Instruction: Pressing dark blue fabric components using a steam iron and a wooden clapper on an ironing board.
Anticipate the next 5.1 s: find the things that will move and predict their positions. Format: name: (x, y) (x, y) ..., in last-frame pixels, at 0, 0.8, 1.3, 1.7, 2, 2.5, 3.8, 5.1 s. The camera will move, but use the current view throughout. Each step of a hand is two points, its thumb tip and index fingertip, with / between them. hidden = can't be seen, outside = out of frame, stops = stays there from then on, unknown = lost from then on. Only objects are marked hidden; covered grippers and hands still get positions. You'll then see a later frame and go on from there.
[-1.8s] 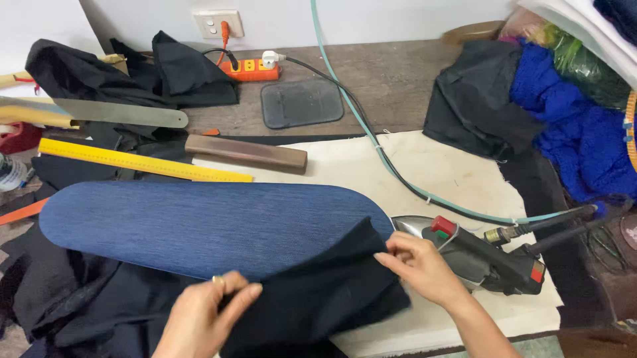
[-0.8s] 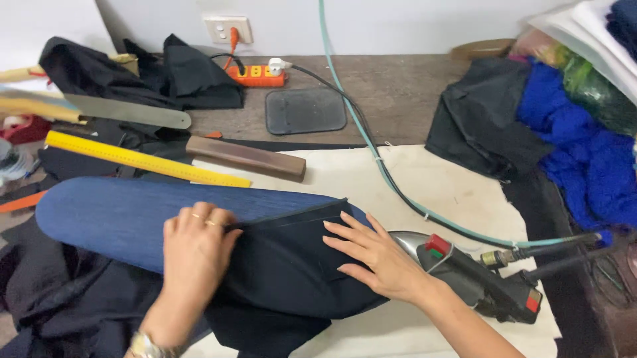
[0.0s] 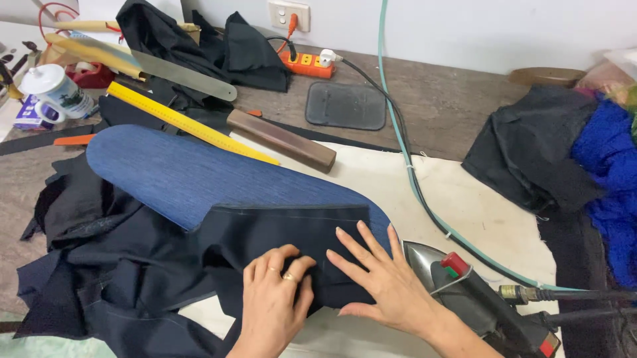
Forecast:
steam iron: (468, 298) (470, 300) (477, 303) (474, 269) (444, 260) (440, 289) (389, 342) (338, 302)
brown wooden clapper: (282, 140) (282, 140) (282, 140) (282, 140) (282, 140) (282, 140) (282, 140) (281, 121)
left hand: (309, 278)/(312, 262) (372, 288)/(363, 258) (374, 289)/(359, 251) (377, 294)/(347, 235) (376, 300)/(342, 232) (342, 294)/(332, 267) (262, 244)/(280, 222) (265, 134)/(272, 110)
right hand: (340, 314)/(329, 253) (466, 290)/(472, 279) (464, 280)/(468, 288) (471, 252)/(488, 264) (433, 245)/(448, 256) (434, 284)/(445, 285) (373, 321)/(396, 333) (325, 297)/(352, 313)

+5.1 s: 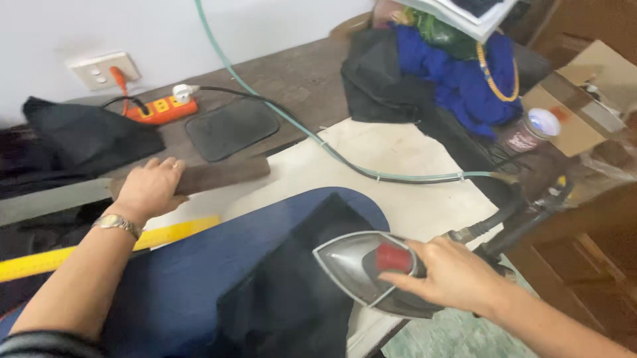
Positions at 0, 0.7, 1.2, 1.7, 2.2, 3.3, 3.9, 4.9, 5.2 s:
dark blue fabric piece: (294, 293) (294, 293) (294, 293) (294, 293) (294, 293) (345, 258) (343, 253) (350, 260) (359, 261)
steam iron: (393, 273) (442, 239) (473, 225) (453, 222) (430, 201) (445, 199) (445, 199) (431, 194) (445, 169)
brown wooden clapper: (194, 179) (238, 297) (354, 302) (351, 294) (207, 265) (146, 287) stops
left hand: (186, 201)/(177, 175) outside/(211, 327) (345, 323)/(353, 263) (353, 320)/(348, 261) (224, 285)/(193, 245) (306, 281)/(294, 294) (320, 311)/(302, 313) (307, 300)/(312, 320) (308, 301)/(313, 326)
right hand: (382, 279)/(404, 272) (425, 234)/(432, 230) (453, 208)/(477, 214) (431, 221)/(443, 216) (404, 196)/(422, 192) (391, 199)/(388, 199) (371, 181)/(358, 179) (412, 188)/(426, 189) (435, 154)/(454, 160)

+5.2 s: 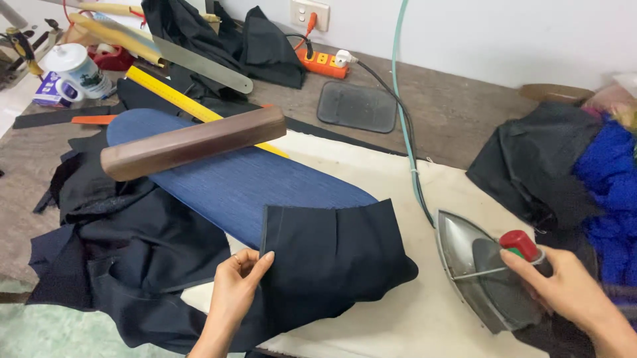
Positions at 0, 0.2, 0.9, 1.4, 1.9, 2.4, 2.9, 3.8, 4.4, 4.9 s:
dark blue fabric piece: (328, 264) (326, 266) (315, 271) (305, 276) (318, 273) (318, 273) (318, 273) (318, 273) (318, 273) (327, 257)
steam iron: (498, 278) (477, 263) (428, 232) (390, 248) (378, 272) (397, 302) (468, 340) (471, 301) (472, 294) (472, 294)
brown wooden clapper: (194, 143) (194, 143) (194, 143) (194, 143) (194, 143) (191, 143) (314, 257) (267, 210) (199, 141) (195, 146)
left hand: (271, 254)/(257, 273) (269, 255)/(258, 273) (259, 269)/(257, 281) (260, 271)/(259, 285) (194, 222)/(190, 222) (214, 156)/(208, 121) (331, 278)/(343, 227) (283, 232)/(295, 186) (221, 155)/(225, 115) (232, 200)/(275, 159)
right hand: (504, 257)/(521, 282) (478, 250)/(486, 257) (421, 232)/(445, 229) (377, 264)/(405, 244) (342, 320)/(374, 278) (365, 339)/(398, 314) (461, 346)/(479, 334) (446, 275)/(467, 283) (290, 258)/(307, 257) (264, 256)/(267, 253)

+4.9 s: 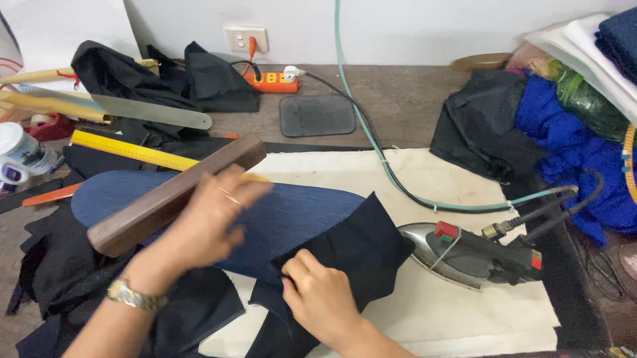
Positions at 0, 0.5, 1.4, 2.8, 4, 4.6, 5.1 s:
dark blue fabric piece: (338, 264) (429, 318) (325, 284) (327, 268) (341, 271) stops
left hand: (236, 237)/(270, 186) (388, 269)/(387, 267) (284, 229)/(264, 240) (289, 213)/(278, 215) (331, 258)/(341, 235) (331, 270)/(339, 256) (325, 264)/(325, 250)
right hand: (284, 281)/(286, 277) (563, 323)/(544, 297) (405, 231)/(402, 228) (374, 244)/(360, 217) (351, 264)/(339, 225) (358, 271)/(346, 219) (363, 270)/(351, 218)

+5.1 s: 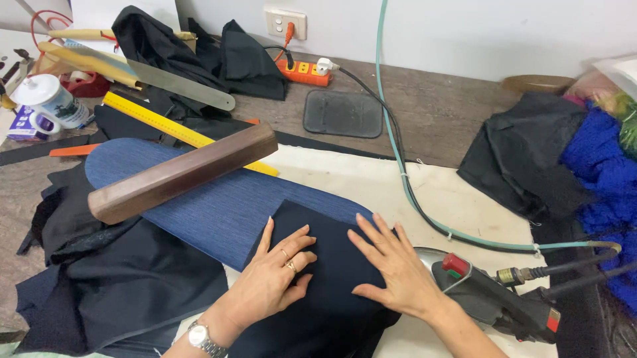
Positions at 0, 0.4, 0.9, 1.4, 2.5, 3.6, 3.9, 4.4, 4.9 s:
steam iron: (476, 293) (473, 295) (489, 290) (412, 284) (486, 274) (486, 302) stops
left hand: (309, 276)/(312, 262) (294, 267)/(306, 246) (277, 265)/(290, 240) (255, 258)/(279, 227) (240, 224)/(276, 221) (261, 238)/(289, 227) (258, 240)/(286, 226) (267, 241)/(286, 228) (313, 292)/(336, 260)
right hand: (350, 291)/(347, 232) (477, 289)/(488, 275) (485, 270)/(475, 268) (392, 279)/(429, 283) (465, 247)/(497, 268) (411, 245)/(411, 271) (402, 244)/(399, 264) (398, 244)/(387, 260) (406, 246)/(410, 268)

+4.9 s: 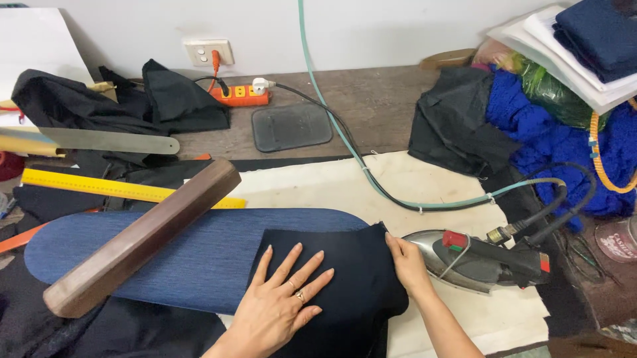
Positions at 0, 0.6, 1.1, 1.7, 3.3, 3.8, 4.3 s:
dark blue fabric piece: (333, 293) (327, 296) outside outside hidden hidden outside
left hand: (321, 311)/(334, 273) (289, 271)/(271, 233) (268, 313)/(267, 316) outside unknown
right hand: (388, 236)/(397, 254) (367, 241)/(361, 215) (273, 331)/(278, 311) outside unknown

